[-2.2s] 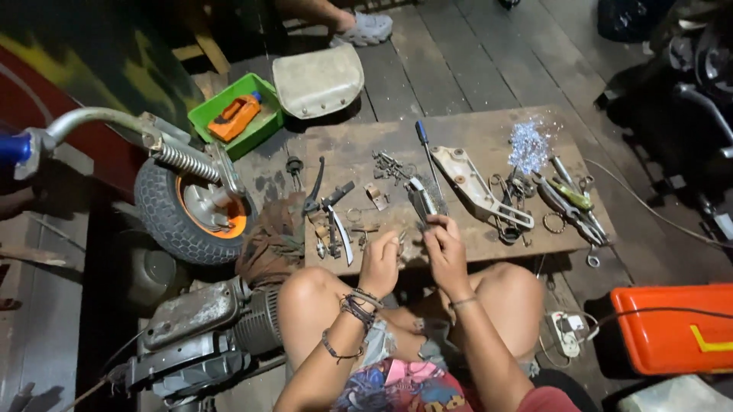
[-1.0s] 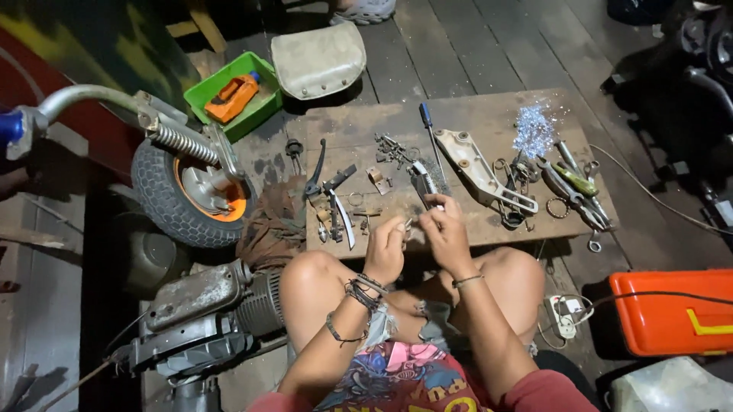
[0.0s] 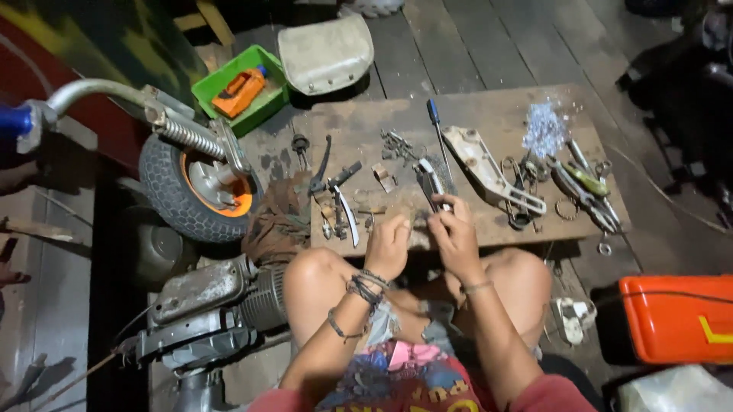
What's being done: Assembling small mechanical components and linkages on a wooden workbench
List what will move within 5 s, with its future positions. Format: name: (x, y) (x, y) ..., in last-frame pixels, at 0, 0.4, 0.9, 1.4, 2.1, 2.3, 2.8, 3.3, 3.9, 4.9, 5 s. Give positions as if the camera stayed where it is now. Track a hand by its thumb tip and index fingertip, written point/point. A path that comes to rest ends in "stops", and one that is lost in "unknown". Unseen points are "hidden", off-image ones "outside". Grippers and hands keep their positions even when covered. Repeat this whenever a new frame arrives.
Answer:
small metal bolt: (410, 221) (401, 217) (405, 215) (416, 214) (421, 210) (414, 211) (417, 214) (417, 213) (416, 213) stops
small dark piece of sandpaper: (424, 216) (429, 212) (418, 208) (425, 213) (429, 207) (431, 211) (437, 211) (429, 213) (424, 211) (423, 210) (431, 206)
left hand: (403, 223)/(400, 245) (396, 218)/(392, 240) (398, 221)/(398, 241) (405, 217)/(404, 236) (413, 216)/(411, 233) (406, 214)/(405, 233) (408, 217)/(407, 239) (409, 216)/(406, 237) (408, 214)/(405, 235) (406, 222)/(403, 243) (402, 219)/(398, 243)

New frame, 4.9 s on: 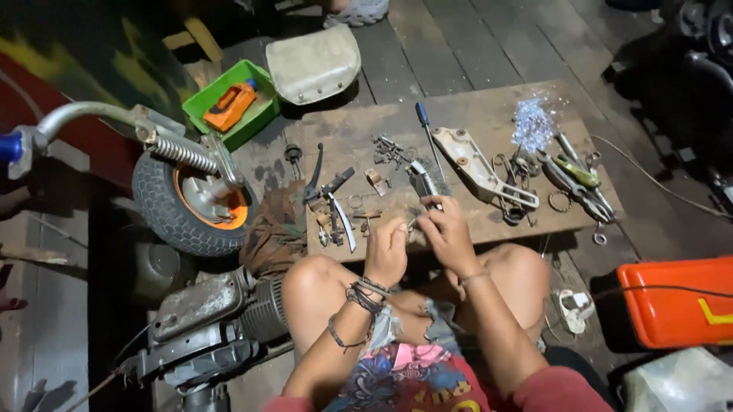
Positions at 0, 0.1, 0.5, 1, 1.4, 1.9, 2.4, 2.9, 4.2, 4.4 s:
small metal bolt: (411, 223) (409, 223) (404, 227) (405, 213) (402, 208) (398, 212) (396, 216) (396, 210) (393, 217) (395, 217)
left hand: (402, 227)/(400, 249) (398, 225)/(395, 249) (397, 221)/(395, 242) (394, 216)/(394, 237) (392, 210)/(392, 232) (389, 213)/(390, 231) (390, 218)/(389, 232) (389, 214)/(389, 230) (385, 223)/(385, 237) (389, 223)/(387, 237)

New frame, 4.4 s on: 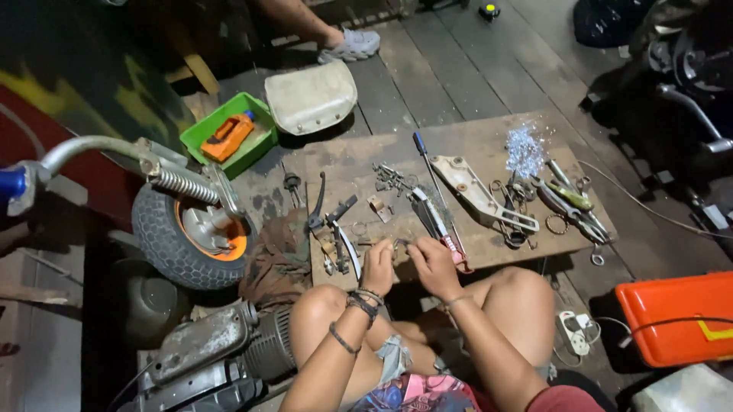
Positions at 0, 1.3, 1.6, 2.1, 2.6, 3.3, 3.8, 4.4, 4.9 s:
small metal bolt: (395, 244) (387, 240) (388, 245) (405, 224) (421, 254) (404, 211) (389, 211) (389, 222) (394, 222)
small dark piece of sandpaper: (407, 244) (407, 241) (409, 242) (434, 229) (444, 260) (430, 200) (401, 209) (412, 217) (405, 220)
left hand: (389, 250)/(388, 264) (384, 244)/(384, 257) (385, 246)/(383, 261) (396, 231)/(398, 251) (411, 260)/(410, 281) (397, 213)/(400, 229) (382, 218)/(384, 234) (383, 228)/(383, 243) (391, 228)/(391, 241)
right hand: (413, 247)/(418, 260) (408, 244)/(419, 258) (410, 244)/(417, 257) (438, 232)/(443, 250) (452, 265)/(446, 278) (434, 203)/(436, 219) (407, 212)/(412, 226) (419, 222)/(418, 229) (406, 230)/(412, 236)

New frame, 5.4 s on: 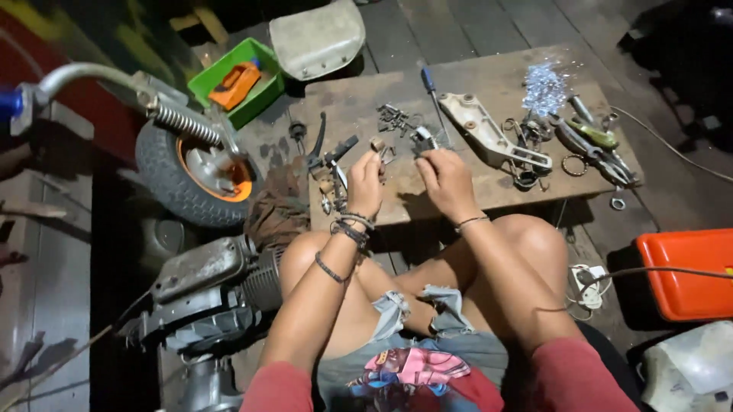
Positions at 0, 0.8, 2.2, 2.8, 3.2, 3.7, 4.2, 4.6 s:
small metal bolt: (384, 153) (378, 158) (410, 177) (405, 140) (406, 157) (402, 150) (406, 156) (414, 165)
small dark piece of sandpaper: (418, 152) (409, 155) (430, 172) (435, 150) (414, 157) (417, 159) (425, 160) (431, 159)
left hand: (374, 157)/(380, 176) (371, 161)/(377, 178) (412, 181)/(405, 188) (400, 143)/(400, 158) (406, 160)/(401, 177) (394, 155)/(403, 172) (403, 161)/(407, 175) (409, 166)/(413, 167)
right hand: (419, 163)/(421, 160) (410, 165)/(410, 155) (415, 172)/(416, 172) (439, 158)/(430, 152) (418, 167)/(416, 153) (422, 169)/(420, 156) (427, 172)/(426, 162) (433, 165)/(425, 161)

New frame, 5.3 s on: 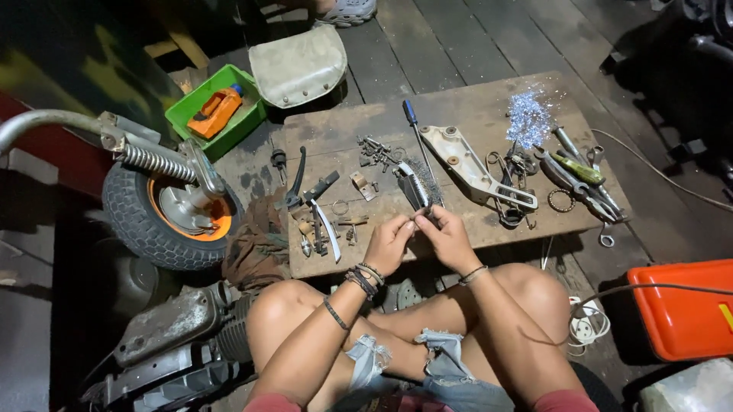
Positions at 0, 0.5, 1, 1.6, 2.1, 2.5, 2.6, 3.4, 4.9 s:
small metal bolt: (416, 214) (413, 216) (416, 214) (391, 206) (397, 207) (399, 215) (392, 208) (402, 213) (407, 219)
small dark piece of sandpaper: (426, 212) (423, 211) (429, 210) (407, 213) (412, 211) (405, 211) (418, 203) (417, 208) (434, 205)
left hand: (409, 224)/(411, 237) (406, 223)/(409, 238) (418, 221)/(406, 229) (381, 208)/(394, 224) (390, 210)/(393, 229) (396, 213)/(396, 231) (386, 212)/(391, 230) (402, 220)/(399, 229) (407, 225)/(399, 233)
right hand: (417, 219)/(414, 218) (415, 220)/(413, 218) (423, 215)/(420, 215) (415, 221)/(412, 215) (416, 219)/(414, 208) (411, 220)/(408, 208) (425, 211)/(423, 203) (424, 217)/(419, 203) (439, 205)/(442, 212)

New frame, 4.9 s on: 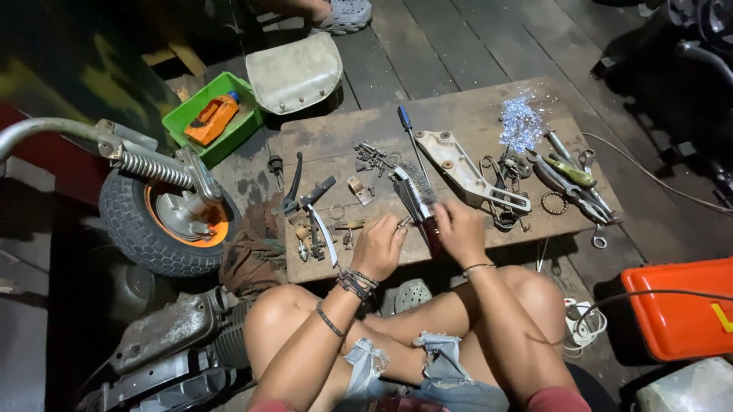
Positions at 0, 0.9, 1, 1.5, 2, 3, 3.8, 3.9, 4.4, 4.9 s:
small dark piece of sandpaper: (431, 207) (439, 192) (432, 213) (431, 206) (428, 208) (430, 202) (418, 215) (416, 212) (429, 201) (411, 215)
right hand: (436, 207)/(439, 214) (452, 200)/(453, 201) (433, 213)/(431, 216) (436, 208)/(442, 217) (433, 209)/(437, 215) (434, 205)/(440, 217) (426, 220)/(435, 229) (424, 218)/(434, 225) (438, 207)/(444, 215) (424, 220)/(426, 224)

